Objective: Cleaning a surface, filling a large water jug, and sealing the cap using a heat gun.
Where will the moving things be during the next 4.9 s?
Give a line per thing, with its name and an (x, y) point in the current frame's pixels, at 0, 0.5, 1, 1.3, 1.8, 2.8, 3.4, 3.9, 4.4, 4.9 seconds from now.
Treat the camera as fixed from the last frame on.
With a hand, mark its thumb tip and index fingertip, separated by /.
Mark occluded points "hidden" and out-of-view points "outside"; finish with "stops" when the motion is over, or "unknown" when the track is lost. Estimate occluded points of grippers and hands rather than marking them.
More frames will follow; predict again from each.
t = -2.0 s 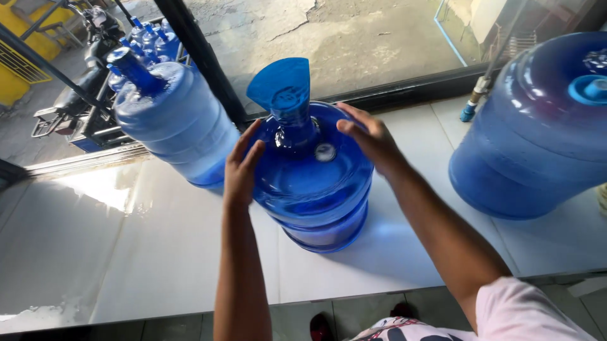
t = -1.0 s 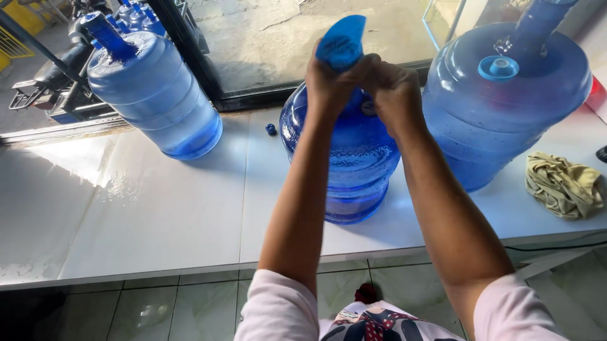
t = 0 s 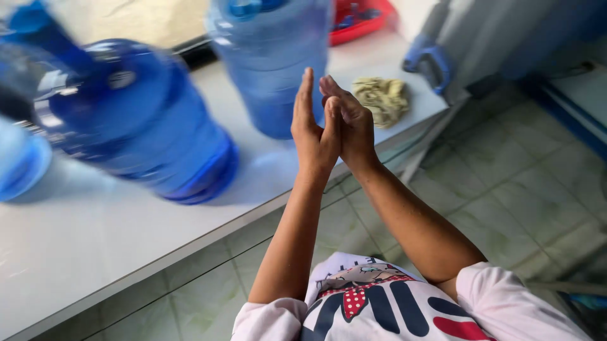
blue plastic shrink seal: (33, 27) (33, 27) (33, 27) (33, 27) (33, 27) (53, 35) outside outside outside (0, 5)
blue and black heat gun: (427, 52) (427, 52) (428, 65) (432, 56) (438, 52) outside outside (261, 15) (303, 35) (303, 44)
left hand: (332, 98)/(308, 71) (483, 86)/(475, 75) (462, 62)/(457, 72) (446, 52)/(445, 65) (416, 56)/(441, 77) (107, 55)/(33, 36) (88, 29)/(53, 3) (88, 33)/(61, 0) (58, 10)/outside outside
right hand: (331, 102)/(329, 78) (481, 89)/(483, 76) (477, 71)/(472, 70) (499, 67)/(486, 70) (529, 50)/(462, 62) (387, 48)/(319, 31) (270, 20)/(243, 58) (224, 52)/(166, 46) (299, 74)/(263, 77) (307, 74)/(271, 80)

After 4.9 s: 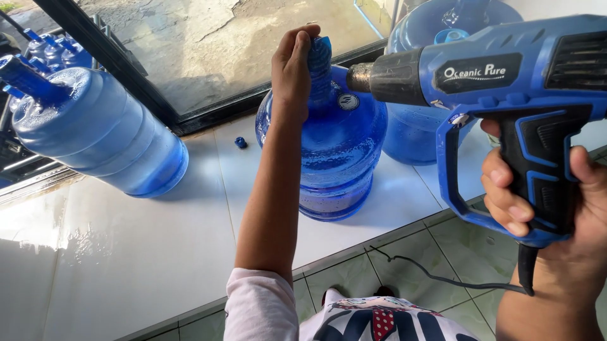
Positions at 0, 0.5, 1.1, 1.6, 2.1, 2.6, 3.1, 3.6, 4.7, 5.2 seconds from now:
blue and black heat gun: (503, 102) (523, 88) (512, 101) (537, 81) (527, 60) (514, 82) (500, 96) (507, 90) (494, 104) (488, 130)
left hand: (301, 33)/(317, 28) (290, 26)/(317, 26) (295, 15)/(321, 20) (324, 16)/(340, 9) (277, 19)/(283, 10) (281, 23)/(300, 23) (292, 9)/(305, 22) (300, 18)/(307, 23) (305, 82)/(304, 61) (226, 129)/(224, 113)
right hand: (594, 152)/(496, 141) outside/(512, 128) (605, 153)/(503, 143) outside/(523, 128) outside/(520, 102) outside/(506, 122) (590, 141)/(492, 133) (594, 135)/(497, 128) (579, 150)/(486, 138) (568, 191)/(486, 151)

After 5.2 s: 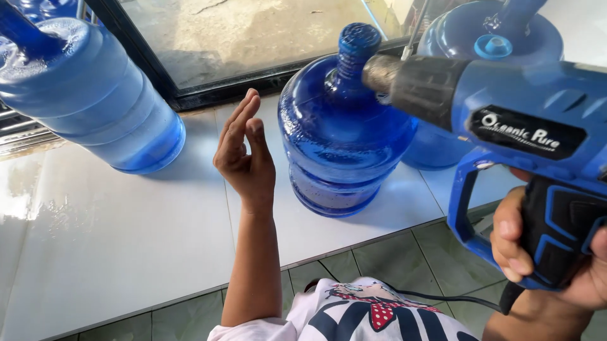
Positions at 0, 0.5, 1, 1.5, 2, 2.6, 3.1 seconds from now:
blue and black heat gun: (531, 156) (462, 176) (481, 183) (532, 157) (509, 145) (508, 166) (574, 186)
left hand: (255, 116)/(256, 98) (242, 128)/(242, 113) (308, 54)/(315, 31) (334, 47)/(341, 31) (302, 96)/(305, 73) (448, 219)/(461, 203) (529, 223)/(538, 221)
right hand: outside/(520, 176) (505, 260)/(467, 209) (524, 275)/(477, 214) (603, 231)/(510, 186) (577, 196)/(490, 171) (555, 214)/(485, 185) (583, 238)/(517, 212)

